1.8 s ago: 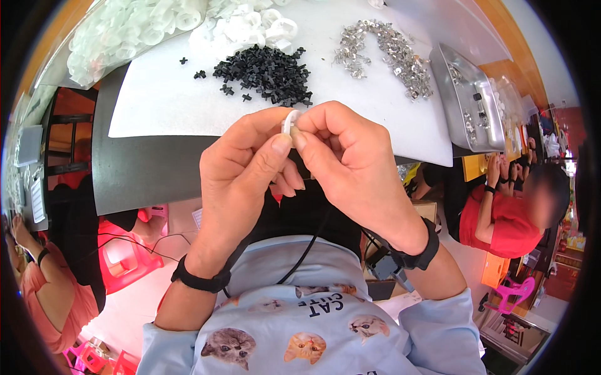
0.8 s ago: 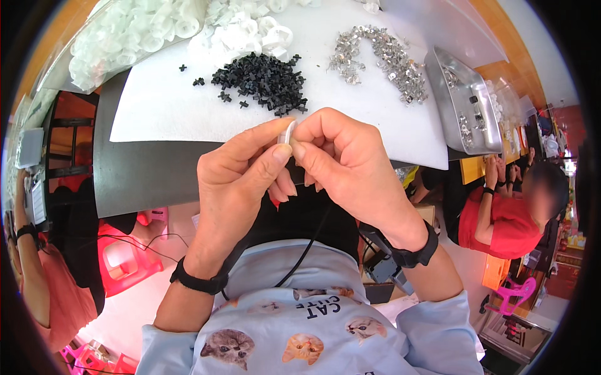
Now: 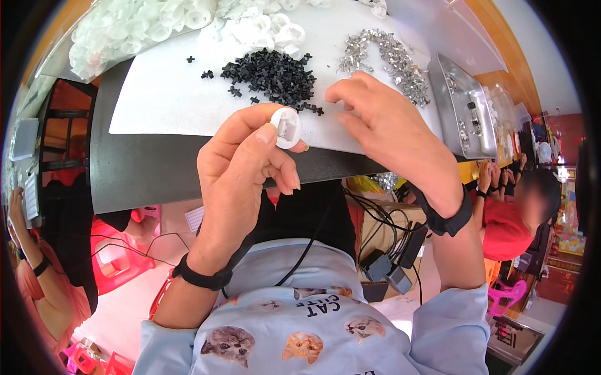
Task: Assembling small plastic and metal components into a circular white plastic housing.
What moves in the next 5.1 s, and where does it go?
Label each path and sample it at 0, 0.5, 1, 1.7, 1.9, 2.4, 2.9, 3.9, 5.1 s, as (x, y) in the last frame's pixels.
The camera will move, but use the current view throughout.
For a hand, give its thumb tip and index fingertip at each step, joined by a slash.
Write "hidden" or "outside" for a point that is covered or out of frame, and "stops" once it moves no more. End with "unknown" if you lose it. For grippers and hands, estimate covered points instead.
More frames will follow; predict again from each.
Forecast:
round white plastic housing: (285, 128) (286, 126) (289, 130) (293, 136) (300, 141) (295, 137) (296, 142) (299, 140) (299, 147)
black cross-shaped plastic piece: (318, 111) (322, 108) (319, 106) (305, 127) hidden hidden hidden (293, 132) (296, 142)
right hand: (351, 113)/(337, 98) (333, 111)/(329, 104) (330, 110)/(333, 106) (318, 121)/(323, 124) (307, 125)/(314, 125) (309, 121)/(309, 120) (299, 127)/(305, 113) (315, 137)/(324, 147) (311, 147)/(323, 161)

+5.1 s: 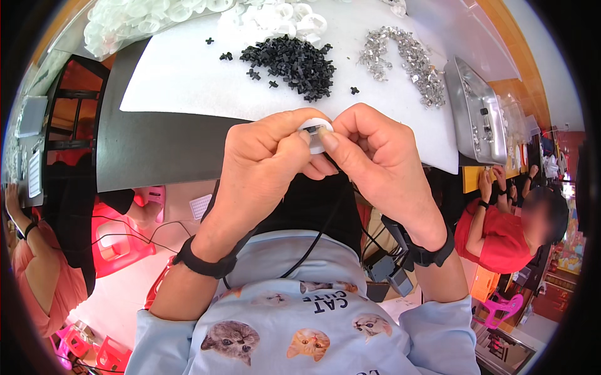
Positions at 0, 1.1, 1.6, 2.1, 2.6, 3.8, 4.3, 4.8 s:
round white plastic housing: (316, 135) (322, 138) (320, 139) (325, 137) (432, 88) hidden hidden hidden
black cross-shaped plastic piece: (313, 129) (319, 132) (318, 132) (325, 132) hidden hidden hidden hidden
round white plastic housing: hidden hidden hidden hidden hidden (335, 29) (324, 124) (320, 127)
round white plastic housing: hidden hidden hidden hidden hidden (317, 35) (316, 52) (316, 52)
left hand: (302, 134)/(329, 122) (306, 132)/(329, 125) (301, 137)/(327, 131) (312, 132)/(336, 127) (317, 130)/(319, 101) (311, 126)/(328, 116) (307, 115)/(326, 103) (301, 114)/(319, 114)
right hand: (328, 135)/(339, 150) (333, 141)/(343, 154) (332, 143)/(338, 153) (336, 143)/(344, 156) (443, 98)/(444, 109) (358, 33)/(365, 44) (348, 127)/(345, 136) (393, 93)/(387, 88)

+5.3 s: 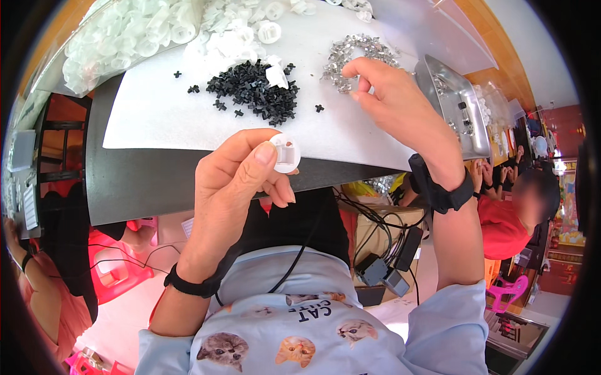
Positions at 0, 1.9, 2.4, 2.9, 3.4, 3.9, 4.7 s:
small silver metal clip: hidden (346, 106) (285, 155) (282, 155) hidden hidden hidden
right hand: (362, 89)/(356, 73) (352, 105)/(359, 106) (297, 156)/(300, 154) (296, 156)/(296, 158) (306, 188)/(293, 165) (309, 174)/(288, 154) (287, 148)/(291, 158)

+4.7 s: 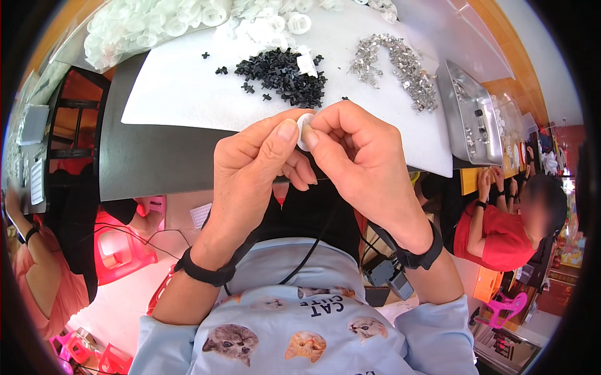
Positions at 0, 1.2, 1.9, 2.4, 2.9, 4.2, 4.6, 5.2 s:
small silver metal clip: hidden (314, 131) (327, 132) hidden hidden hidden hidden hidden
left hand: (288, 122)/(309, 116) (293, 126)/(310, 117) (284, 122)/(307, 112) (294, 128)/(310, 116) (299, 130)/(310, 117) (296, 127)/(309, 111) (294, 125)/(306, 112) (295, 121)/(308, 110)
right hand: (315, 134)/(319, 144) (326, 139)/(322, 141) (339, 138)/(336, 136) (319, 142)/(316, 142) (313, 140)/(314, 143) (311, 136)/(313, 142) (315, 137)/(315, 140) (318, 134)/(319, 141)

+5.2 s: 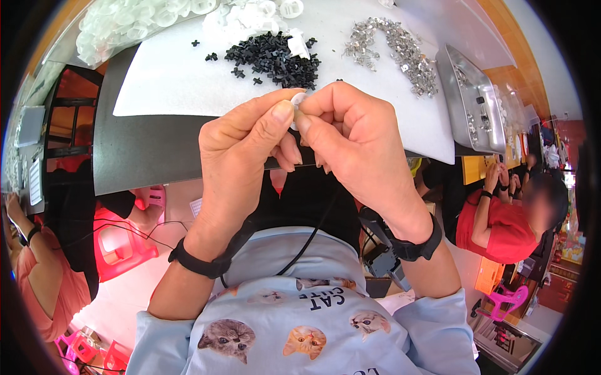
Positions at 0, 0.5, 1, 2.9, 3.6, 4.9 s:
round white plastic housing: (299, 110) (298, 107) (298, 108) (298, 122) (298, 119) (303, 112)
left hand: (284, 103)/(299, 93) (274, 102)/(299, 91) (282, 104)/(301, 91) (275, 107)/(302, 105) (276, 104)/(302, 104) (282, 101)/(305, 97)
right hand: (309, 117)/(311, 125) (315, 118)/(315, 123) (303, 116)/(306, 121) (400, 73)/(397, 74) (401, 77)/(397, 75) (389, 86)/(395, 87)

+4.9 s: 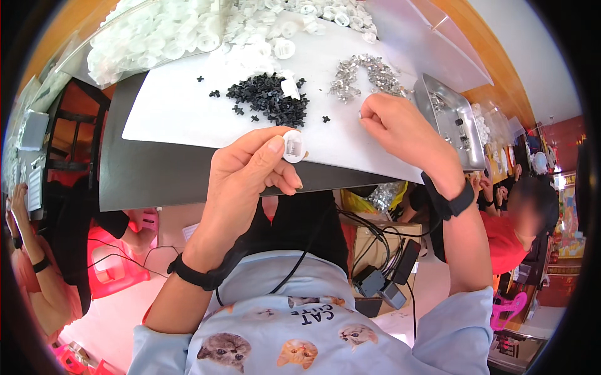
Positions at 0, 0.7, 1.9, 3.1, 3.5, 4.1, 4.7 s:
small silver metal clip: (361, 115) (290, 144) (293, 146) (292, 145) hidden hidden hidden
right hand: (368, 119)/(374, 119) (305, 155)/(307, 146) (312, 157)/(305, 147) (305, 154)/(308, 148) (303, 146)/(307, 145) (359, 101)/(362, 109) (342, 120)/(339, 116)

